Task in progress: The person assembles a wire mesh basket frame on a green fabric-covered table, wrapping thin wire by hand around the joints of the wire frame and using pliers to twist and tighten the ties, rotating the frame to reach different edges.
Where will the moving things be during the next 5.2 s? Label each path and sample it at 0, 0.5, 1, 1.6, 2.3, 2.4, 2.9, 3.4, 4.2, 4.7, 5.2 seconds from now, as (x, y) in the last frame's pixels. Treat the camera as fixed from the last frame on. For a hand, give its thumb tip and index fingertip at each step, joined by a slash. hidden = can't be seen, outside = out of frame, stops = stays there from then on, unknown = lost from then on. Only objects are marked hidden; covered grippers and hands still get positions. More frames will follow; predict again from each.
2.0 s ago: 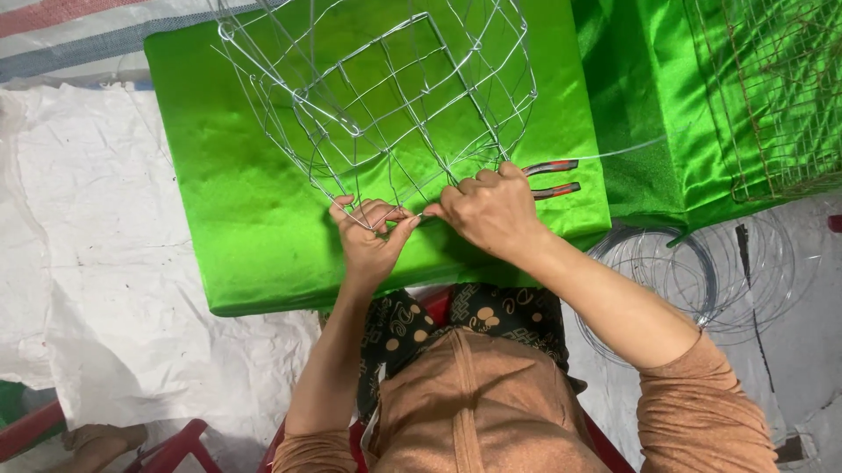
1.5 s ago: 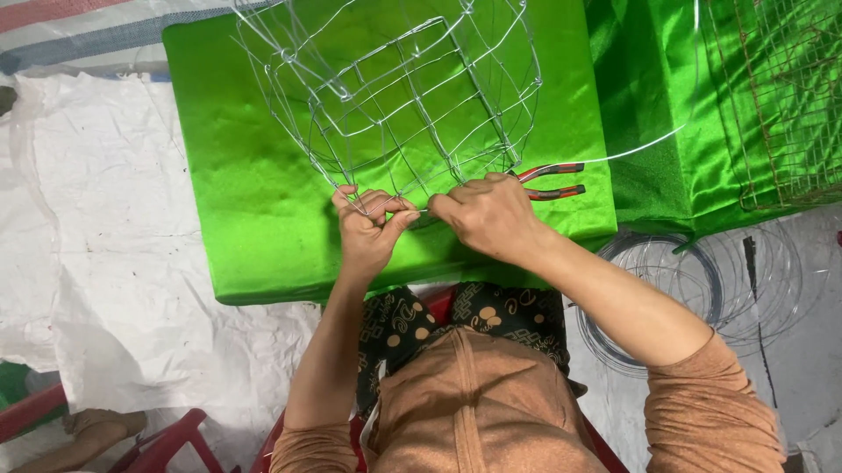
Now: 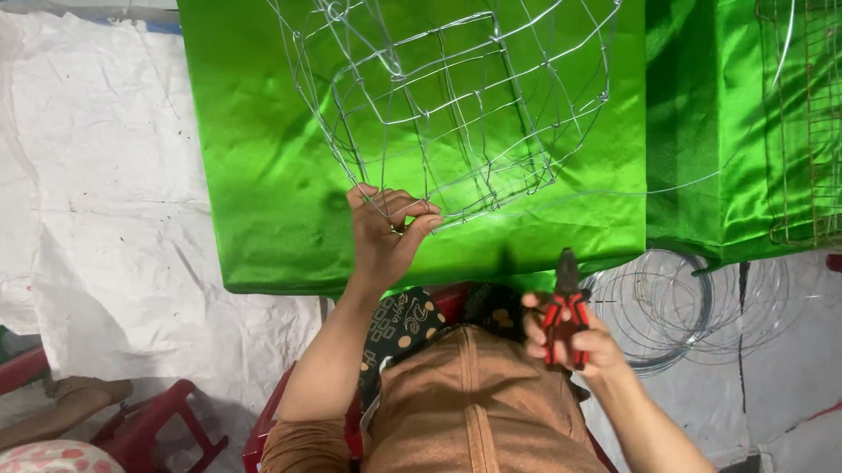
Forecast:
wire mesh basket frame: (445, 95) (440, 70) (444, 76) (444, 78) (456, 94) (465, 93) (492, 100) stops
red and black pliers: (567, 307) (477, 258) (473, 253) (471, 256) (497, 265) (493, 272) (497, 279) (502, 281) (504, 279) (512, 286) (502, 280)
long thin wire strand: (658, 191) (658, 183) (651, 210) (676, 208) (623, 226) (621, 220) (584, 226) (586, 223) (587, 224) (588, 224) (581, 226)
left hand: (443, 218)/(436, 214) (432, 211)/(424, 209) (435, 210)/(430, 212) (456, 215)/(450, 215) (448, 228)/(441, 199) (449, 227)/(443, 200) (453, 227)/(458, 223) (450, 225)/(457, 221) (451, 228)/(464, 217) (462, 229)/(472, 221) (460, 225)/(467, 220)
right hand: (583, 347)/(558, 314) (460, 297)/(448, 268) (457, 283)/(450, 265) (464, 271)/(470, 273) (494, 283)/(485, 279) (492, 301)/(481, 288) (484, 323)/(480, 306) (486, 322)/(482, 304) (485, 318)/(483, 299) (498, 314)/(488, 299) (485, 300)/(477, 290)

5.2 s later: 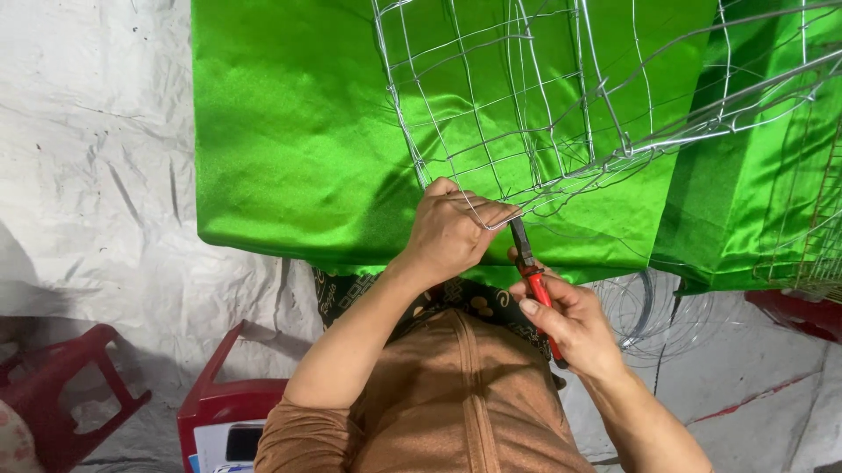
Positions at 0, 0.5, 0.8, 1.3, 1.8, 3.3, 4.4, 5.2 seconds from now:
wire mesh basket frame: (579, 85) (569, 84) (560, 88) (535, 90) (531, 91) (562, 71) (562, 71) (570, 111)
red and black pliers: (534, 282) (540, 284) (547, 295) (584, 257) (574, 231) (561, 286) (607, 271) (505, 271)
long thin wire strand: (616, 239) (624, 221) (620, 229) (638, 231) (657, 234) (679, 253) (701, 256) (598, 254)
left hand: (510, 219)/(518, 214) (512, 216)/(518, 213) (503, 217)/(515, 203) (477, 216)/(497, 200) (492, 215)/(502, 198) (475, 269)/(481, 258) (512, 231)/(538, 220) (431, 231)/(449, 242)
right hand: (522, 303)/(510, 289) (517, 318)/(516, 301) (528, 334)/(530, 315) (599, 270)/(589, 262) (588, 239)/(578, 209) (550, 343)/(529, 299) (614, 322)/(592, 285) (521, 330)/(493, 304)

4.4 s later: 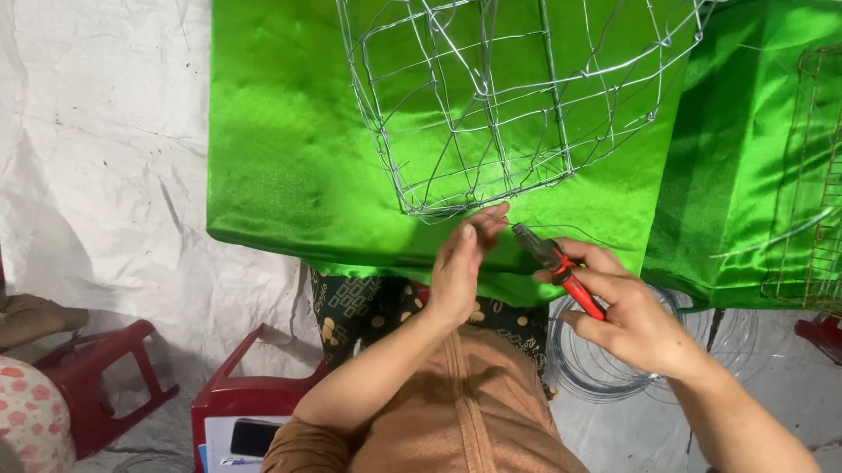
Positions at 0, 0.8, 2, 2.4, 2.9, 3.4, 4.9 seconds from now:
wire mesh basket frame: (507, 85) (522, 116) (507, 106) (513, 89) (509, 95) (510, 79) (525, 91)
red and black pliers: (562, 269) (469, 269) (512, 338) (533, 259) (511, 226) (503, 216) (509, 244)
long thin wire strand: (658, 256) (557, 254) hidden (603, 238) (622, 239) (591, 247) (650, 302)
left hand: (469, 228)/(498, 219) (401, 229)/(417, 240) (448, 214)/(448, 206) (497, 173)/(493, 153) (484, 162)/(473, 160) (464, 159)/(449, 159) (459, 216)/(443, 223)
right hand: (570, 320)/(545, 282) (481, 326)/(458, 301) (489, 357)/(485, 323) (524, 288)/(530, 272) (509, 257)/(512, 233) (511, 238)/(508, 225) (529, 251)/(526, 250)

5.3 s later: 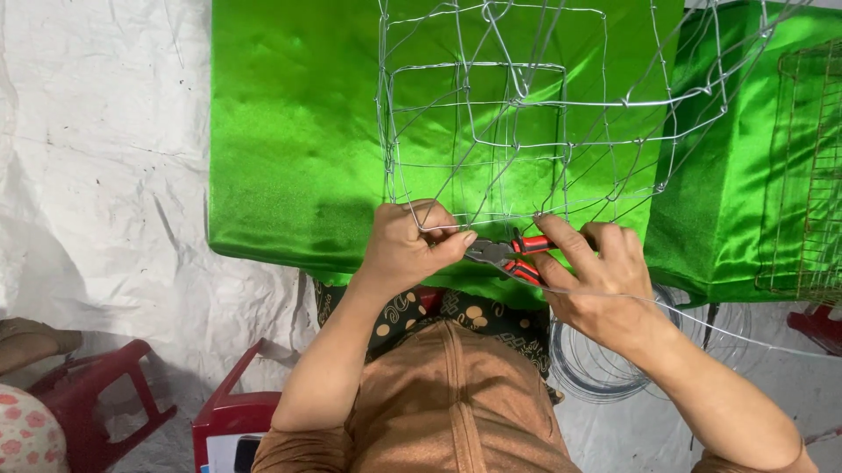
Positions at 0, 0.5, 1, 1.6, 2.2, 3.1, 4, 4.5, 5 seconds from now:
red and black pliers: (518, 256) (529, 257) (541, 253) (540, 249) (509, 274) (496, 266) (509, 269) (619, 284) (593, 257)
long thin wire strand: (664, 306) (670, 279) (678, 301) (681, 307) (684, 264) (674, 257) (686, 264) (733, 234) (795, 243)
left hand: (470, 232)/(452, 239) (471, 225)/(463, 222) (469, 225)/(463, 216) (468, 224)/(465, 217) (475, 212)/(470, 208) (467, 218)/(460, 216) (471, 207)/(461, 212) (516, 209)/(498, 219) (520, 215)/(502, 227)
right hand: (542, 263)/(540, 261) (548, 276)/(538, 262) (570, 268)/(546, 249) (563, 258)/(547, 247) (502, 306)/(498, 278) (492, 300)/(481, 279) (501, 307)/(508, 292) (653, 292)/(648, 276) (611, 261)/(622, 256)

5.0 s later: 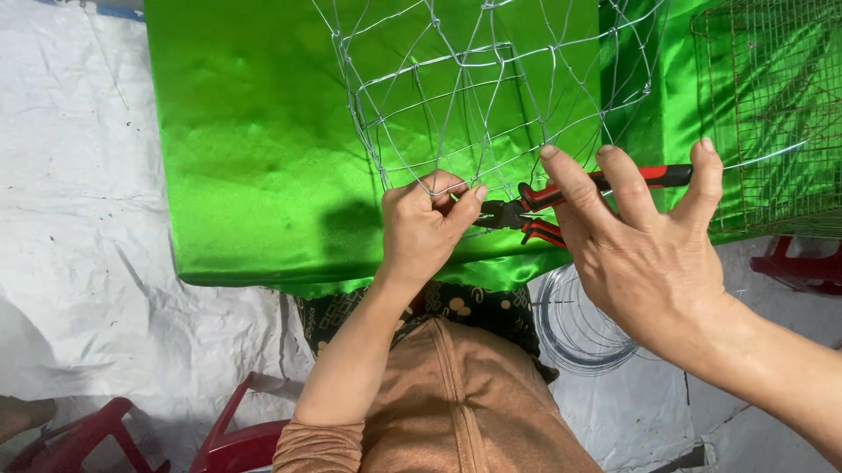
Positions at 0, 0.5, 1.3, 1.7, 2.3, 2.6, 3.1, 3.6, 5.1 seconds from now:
wire mesh basket frame: (487, 95) (491, 93) (439, 73) (408, 69) (412, 93) (412, 90) (417, 94) (418, 98) (423, 101)
red and black pliers: (553, 210) (546, 213) (580, 238) (500, 199) (483, 191) (505, 190) (505, 190) (505, 190) (484, 192)
long thin wire strand: (724, 167) (683, 152) (642, 131) (576, 93) (584, 128) (592, 121) (552, 137) (553, 139) (587, 122)
left hand: (481, 188)/(467, 203) (475, 194)/(459, 215) (428, 170)/(421, 186) (394, 151)/(393, 166) (405, 173)/(401, 173) (404, 175)/(401, 173) (353, 199)/(349, 188) (368, 195)/(356, 186) (413, 210)/(413, 204)
right hand: (571, 215)/(580, 209) (560, 220)/(553, 206) (572, 233)/(587, 242) (509, 215)/(507, 198) (461, 209)/(454, 207) (425, 183)/(417, 184) (421, 180)/(419, 182) (413, 185)/(409, 190) (492, 206)/(497, 197)

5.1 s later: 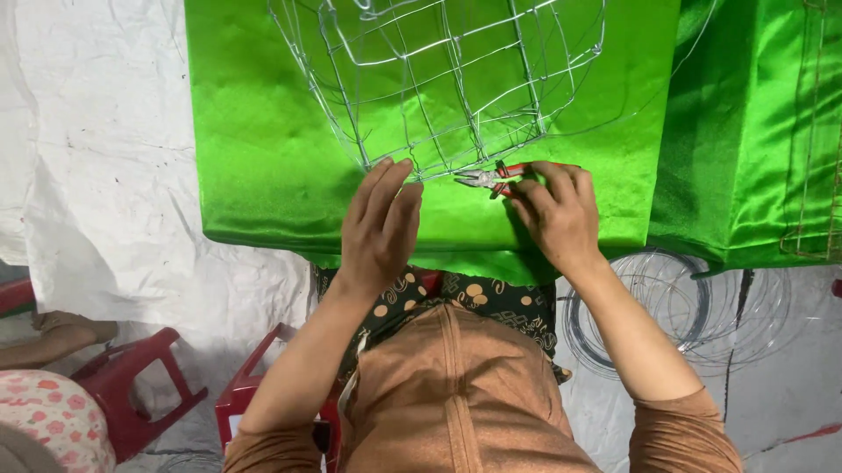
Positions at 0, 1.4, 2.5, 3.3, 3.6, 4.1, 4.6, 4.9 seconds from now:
wire mesh basket frame: (441, 72) (434, 79) (442, 83) (445, 83) (443, 84) (450, 84) (452, 88) (463, 93)
red and black pliers: (503, 180) (471, 202) (477, 201) (510, 229) (523, 207) (514, 199) (529, 200) (528, 205)
long thin wire strand: (631, 110) (634, 102) (639, 125) (638, 126) (644, 162) (636, 146) (628, 145) (636, 157)
left hand: (420, 194)/(419, 187) (419, 165)/(425, 161) (429, 170)/(440, 171) (426, 178)/(443, 172) (427, 186)/(449, 175) (425, 185)/(449, 179) (451, 192)/(455, 192) (455, 196)/(454, 195)
right hand: (516, 195)/(521, 186) (467, 237)/(465, 221) (478, 221)/(465, 201) (529, 235)/(523, 230) (552, 199)/(554, 208) (542, 187)/(550, 199) (562, 196)/(569, 201) (560, 210)/(566, 207)

